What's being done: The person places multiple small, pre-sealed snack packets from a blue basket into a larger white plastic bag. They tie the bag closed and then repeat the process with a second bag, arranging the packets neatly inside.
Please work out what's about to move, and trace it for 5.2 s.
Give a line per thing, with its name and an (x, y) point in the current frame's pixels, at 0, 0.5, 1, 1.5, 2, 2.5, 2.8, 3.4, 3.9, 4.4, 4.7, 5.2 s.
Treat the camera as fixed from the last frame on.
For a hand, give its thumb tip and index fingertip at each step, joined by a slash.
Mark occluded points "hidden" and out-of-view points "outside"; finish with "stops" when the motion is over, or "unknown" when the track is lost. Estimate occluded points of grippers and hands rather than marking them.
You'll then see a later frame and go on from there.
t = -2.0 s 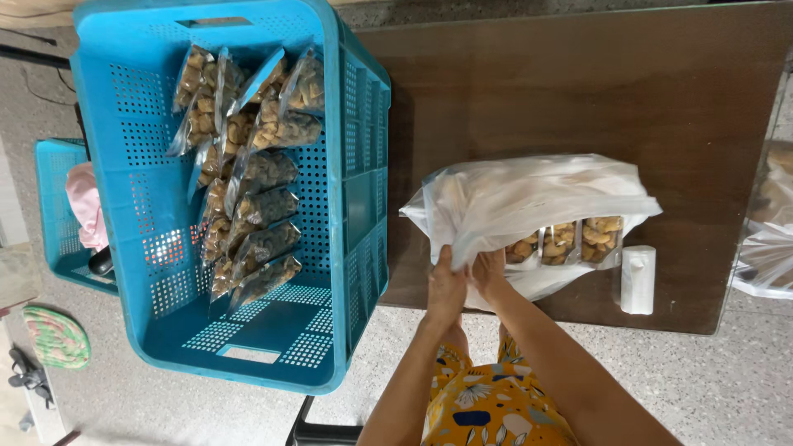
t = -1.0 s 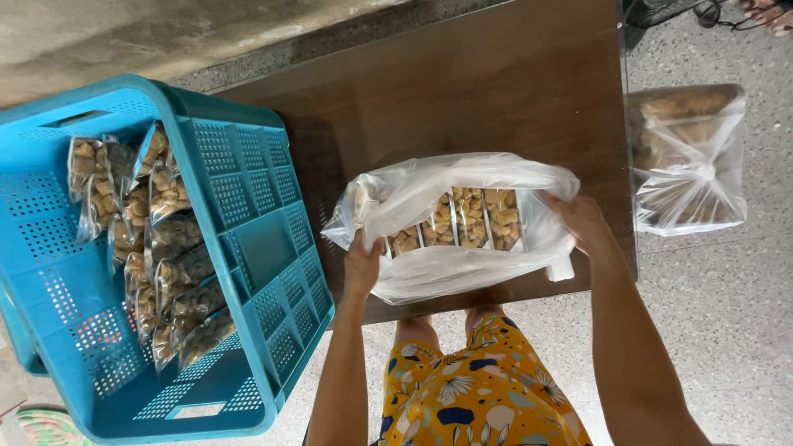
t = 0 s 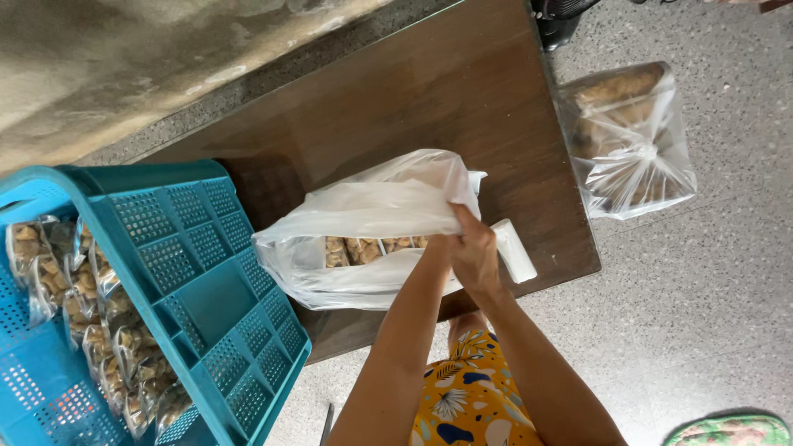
white plastic bag: (372, 233) (371, 234) (411, 226) (414, 238) (403, 232) (404, 242) (405, 241) (423, 241) (428, 237) (428, 237) (428, 237) (407, 243)
clear snack packet: (105, 233) (105, 233) (105, 233) (105, 233) (105, 233) (105, 233) (105, 233) (105, 233) (133, 229) outside (333, 311) (400, 314)
left hand: (465, 202)/(462, 186) (326, 258)/(281, 252) (272, 270)/(284, 261) (281, 262)/(300, 262) (284, 272)/(252, 268) (299, 281)/(255, 262) (281, 259)/(277, 263) (298, 287)/(309, 258) (141, 241)/(113, 234) outside (263, 332)/(271, 318) (384, 198)/(389, 181)
right hand: (454, 231)/(446, 205) (453, 219)/(456, 206) (518, 198)/(518, 185) (503, 194)/(494, 208) (482, 214)/(516, 183) (471, 236)/(494, 206) (470, 206)/(491, 195) (408, 334)/(400, 298) (405, 234)/(414, 226) (316, 359)/(314, 306) (353, 384)/(343, 339) (396, 327)/(414, 288)

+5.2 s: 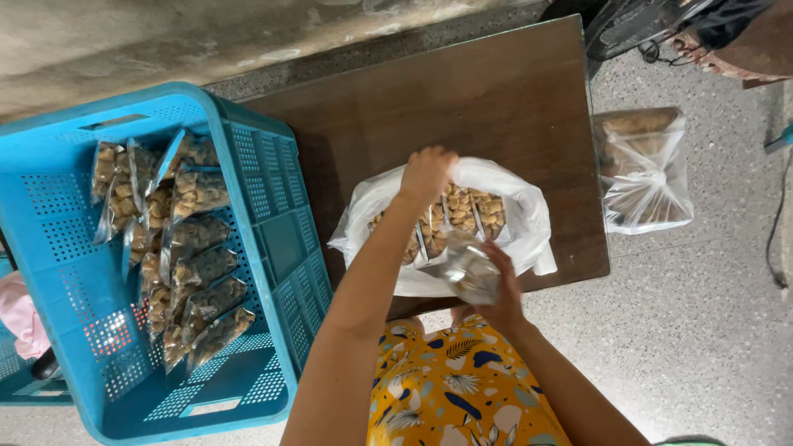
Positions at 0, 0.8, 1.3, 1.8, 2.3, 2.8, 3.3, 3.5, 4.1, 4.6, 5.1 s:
white plastic bag: (446, 225) (459, 216) (442, 204) stops
clear snack packet: (468, 266) (508, 208) (498, 201) (492, 196) (492, 196) (492, 196) (492, 196) (508, 197) (496, 205) (480, 214) (475, 199)
clear snack packet: (200, 193) (200, 193) (200, 193) (180, 208) (392, 243) (493, 220) (460, 189) (456, 185) (440, 197) (438, 216) (438, 216)
left hand: (446, 174)/(454, 160) (463, 161)/(470, 151) (230, 216)/(227, 204) (157, 216)/(156, 213) (324, 290)/(313, 272) (460, 169)/(458, 164) (434, 174)/(431, 168) (431, 221)/(426, 195) (438, 247)/(433, 211) (422, 257)/(417, 224) (434, 225)/(409, 201)
right hand: (457, 282)/(483, 245) (498, 194)/(517, 187) (492, 200)/(517, 193) (459, 231)/(467, 212) (461, 282)/(445, 248) (477, 243)/(517, 225) (451, 185)/(482, 166) (464, 174)/(493, 166) (449, 182)/(473, 184) (470, 219)/(493, 195) (458, 205)/(473, 173)

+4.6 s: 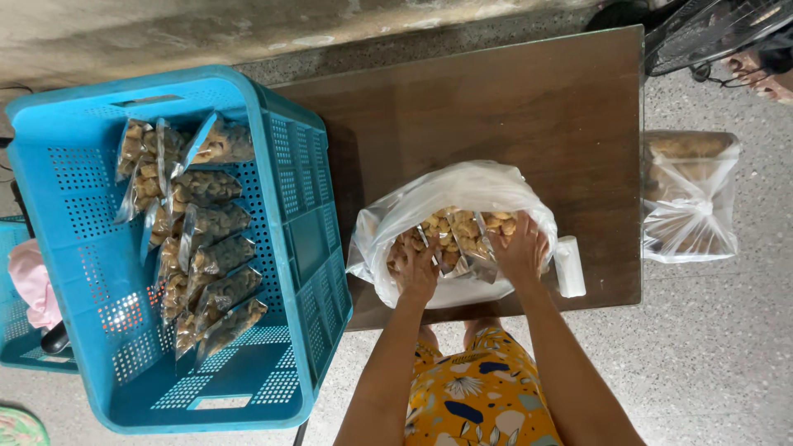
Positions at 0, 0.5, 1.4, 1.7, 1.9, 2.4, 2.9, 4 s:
clear snack packet: (468, 238) (468, 238) (466, 224) (460, 213) (473, 215) (461, 229) stops
snack packet with blue strip: (219, 141) (219, 141) (219, 141) (219, 141) (219, 141) (219, 141) (210, 151) (464, 267)
left hand: (439, 270)/(437, 236) (456, 239)/(432, 213) (498, 245)/(479, 210) (517, 257)/(509, 216) (523, 269)/(515, 224) (295, 246)/(287, 233) (214, 153)/(201, 149) (410, 214)/(421, 195)
right hand: (493, 235)/(519, 212) (483, 220)/(502, 189) (546, 217)/(557, 209) (553, 239)/(550, 238) (553, 250)/(551, 253) (538, 241)/(585, 226) (498, 255)/(523, 236) (481, 255)/(517, 222)

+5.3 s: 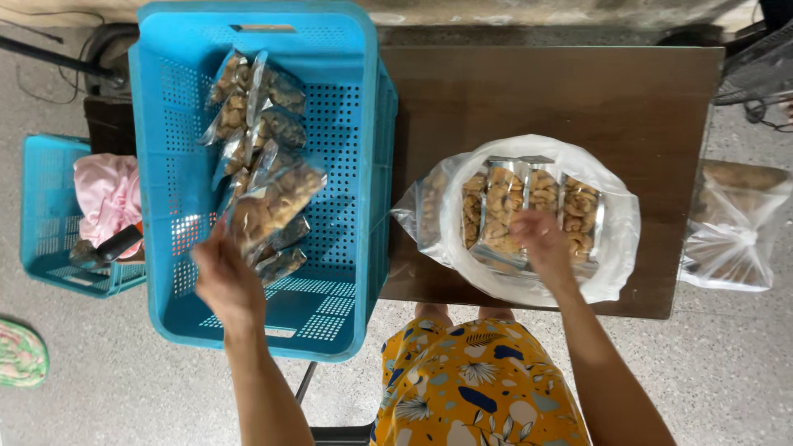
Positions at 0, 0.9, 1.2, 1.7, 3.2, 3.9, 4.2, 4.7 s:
white plastic bag: (527, 221) (534, 223) (532, 223) (538, 224) (542, 222) (543, 219) (528, 219) (537, 229)
clear snack packet: (273, 204) (488, 220) (480, 219) (487, 212) (564, 206) stops
clear snack packet: (283, 235) (283, 235) (283, 235) (291, 237) (469, 210) stops
left hand: (232, 241)/(226, 235) (446, 226)/(446, 187) (446, 225)/(447, 184) (291, 246)/(272, 233) (446, 196)/(457, 151) (457, 202)/(420, 159) (439, 191)/(428, 183) (421, 197)/(417, 179)
right hand: (516, 226)/(517, 213) (490, 201)/(520, 176) (477, 186)/(490, 172) (481, 182)/(499, 161) (466, 185)/(474, 174) (523, 204)/(560, 182) (615, 201)/(628, 197) (656, 204)/(657, 207)

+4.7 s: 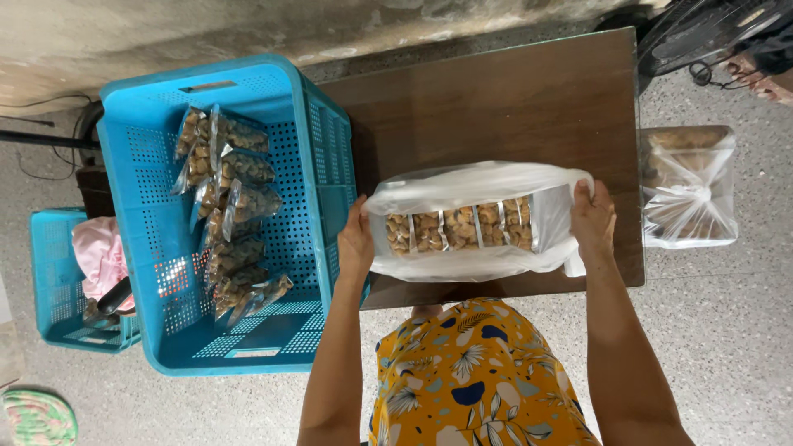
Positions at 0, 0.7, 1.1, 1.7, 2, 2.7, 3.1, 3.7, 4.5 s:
white plastic bag: (477, 223) (474, 206) stops
clear snack packet: (491, 225) (491, 191) (495, 198) stops
clear snack packet: (429, 232) (429, 232) (431, 203) (430, 203) (425, 208) stops
clear snack packet: (261, 299) (261, 299) (261, 299) (261, 299) (261, 299) (260, 292) (274, 258) (506, 270) (529, 210)
left hand: (365, 212)/(361, 196) (412, 179)/(423, 165) (454, 250)/(451, 212) (445, 232)/(435, 196) (431, 222)/(423, 191) (256, 298)/(248, 288) (202, 294)/(206, 271) (476, 163)/(471, 116) (500, 226)/(494, 200)
right hand: (579, 182)/(584, 184) (481, 208)/(487, 191) (483, 201)/(483, 194) (481, 206)/(486, 192) (463, 237)/(462, 225) (459, 256)/(461, 241) (421, 280)/(436, 206) (515, 266)/(514, 234) (520, 227)/(545, 188)

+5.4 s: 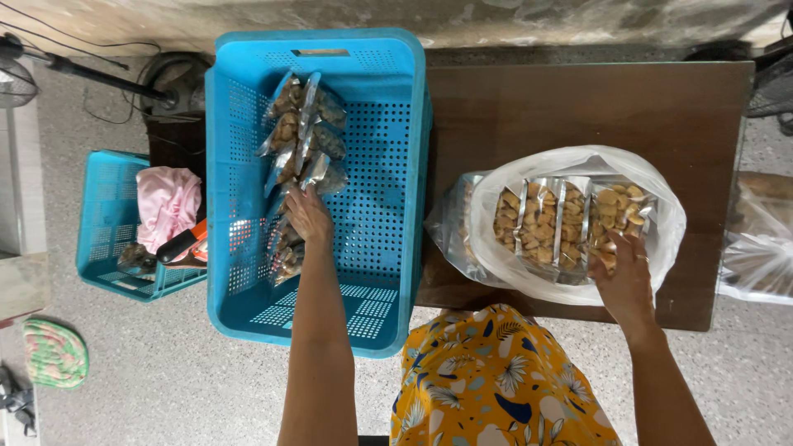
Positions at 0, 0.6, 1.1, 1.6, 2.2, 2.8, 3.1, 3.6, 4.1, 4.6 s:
white plastic bag: (564, 225) (564, 225) (564, 225) (568, 221) (575, 227) (575, 227) (575, 227) (575, 227) (579, 217) (575, 228)
clear snack packet: (618, 223) (644, 225) stops
clear snack packet: (322, 176) (333, 181) (488, 246) (619, 225) (606, 233) (595, 220) stops
clear snack packet: (323, 141) (323, 141) (323, 141) (323, 141) (323, 141) (334, 159) (320, 160) (586, 242) (547, 207) (551, 226)
left hand: (316, 195)/(308, 189) (316, 194)/(314, 189) (382, 214)/(385, 206) (562, 300)/(563, 275) (382, 158)/(382, 142) (316, 164)/(317, 163) (270, 171)/(268, 163) (553, 197)/(538, 173) (514, 273)/(530, 263) (324, 125)/(297, 106)
right hand: (591, 259)/(612, 231) (514, 282)/(506, 265) (526, 310)/(553, 211) (600, 257)/(628, 227) (577, 265)/(605, 239) (583, 258)/(614, 230) (573, 214)/(600, 181) (584, 288)/(618, 231) (535, 242)/(557, 216) (550, 252)/(584, 225)

